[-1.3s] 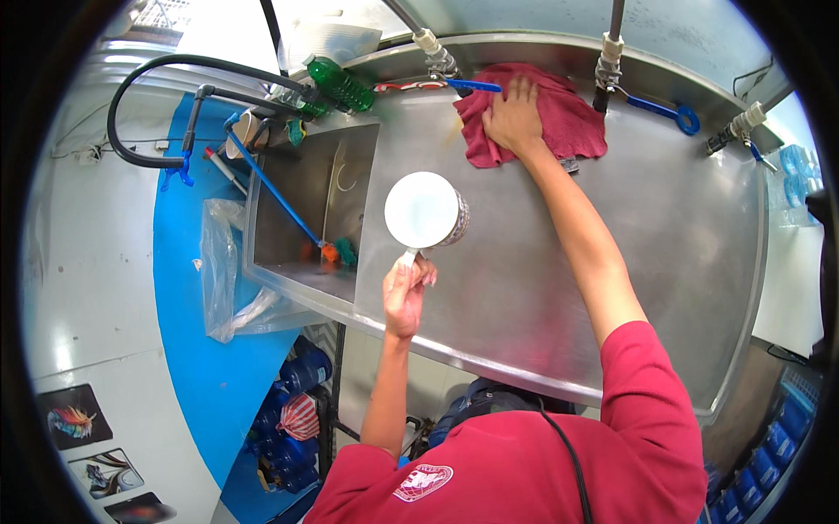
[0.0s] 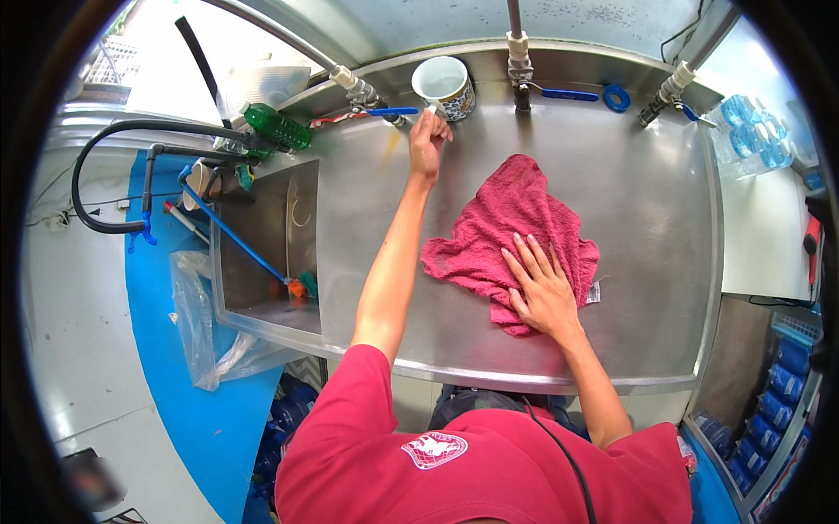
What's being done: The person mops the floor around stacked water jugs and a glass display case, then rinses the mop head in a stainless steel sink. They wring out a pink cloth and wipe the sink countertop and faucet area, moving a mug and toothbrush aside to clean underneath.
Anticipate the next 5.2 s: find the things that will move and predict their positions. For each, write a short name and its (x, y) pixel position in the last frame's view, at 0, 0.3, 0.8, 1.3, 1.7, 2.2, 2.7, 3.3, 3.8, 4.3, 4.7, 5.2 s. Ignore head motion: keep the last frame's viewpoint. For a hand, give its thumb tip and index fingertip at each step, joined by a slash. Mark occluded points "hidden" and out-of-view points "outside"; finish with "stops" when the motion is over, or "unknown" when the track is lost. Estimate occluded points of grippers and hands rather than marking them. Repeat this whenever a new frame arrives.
pink cloth: hidden (514, 242) (513, 244) (513, 242) (513, 243) (527, 247) (540, 251) (549, 186) (354, 230) (513, 281) (621, 280) (430, 280)
left hand: (423, 108)/(432, 131) (424, 107)/(434, 126) (433, 104)/(448, 106) (410, 105)/(421, 106) (426, 118)/(436, 122) (478, 101)/(476, 93) (493, 90)/(489, 88) (532, 192)/(529, 162) (349, 288)/(332, 263) (322, 307)/(312, 290) (318, 305)/(317, 295) (371, 303)/(364, 286)

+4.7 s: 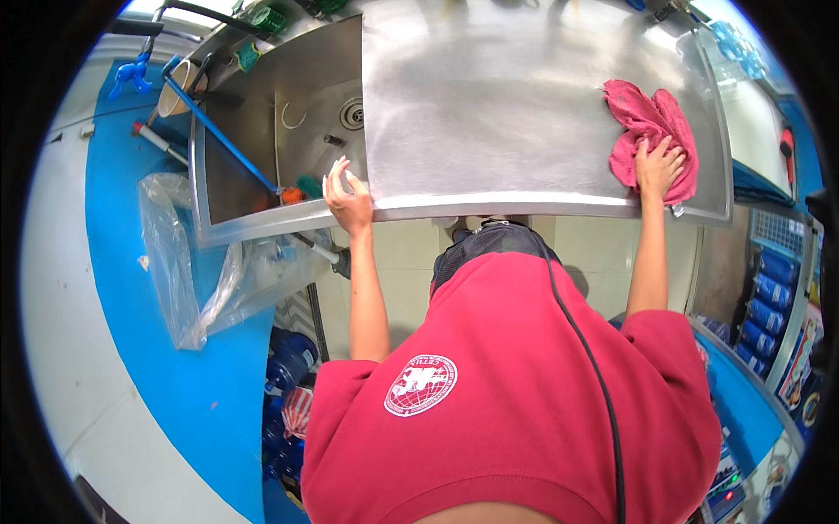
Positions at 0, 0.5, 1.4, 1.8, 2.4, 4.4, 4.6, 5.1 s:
pink cloth: (652, 139) (494, 122) (616, 155) (421, 145) (609, 149) (488, 59) (444, 39) (437, 37)
left hand: (349, 174)/(347, 161) (430, 148)/(424, 127) (613, 172)/(614, 139) (413, 168)/(393, 146) (620, 180)/(629, 151) (488, 66)/(468, 42) (434, 41)/(407, 26) (447, 47)/(429, 29)
right hand: (642, 140)/(668, 134) (466, 167)/(458, 132) (599, 181)/(617, 146) (415, 183)/(400, 144) (621, 182)/(649, 167) (493, 66)/(505, 39) (440, 42)/(443, 18) (652, 155)/(662, 137)

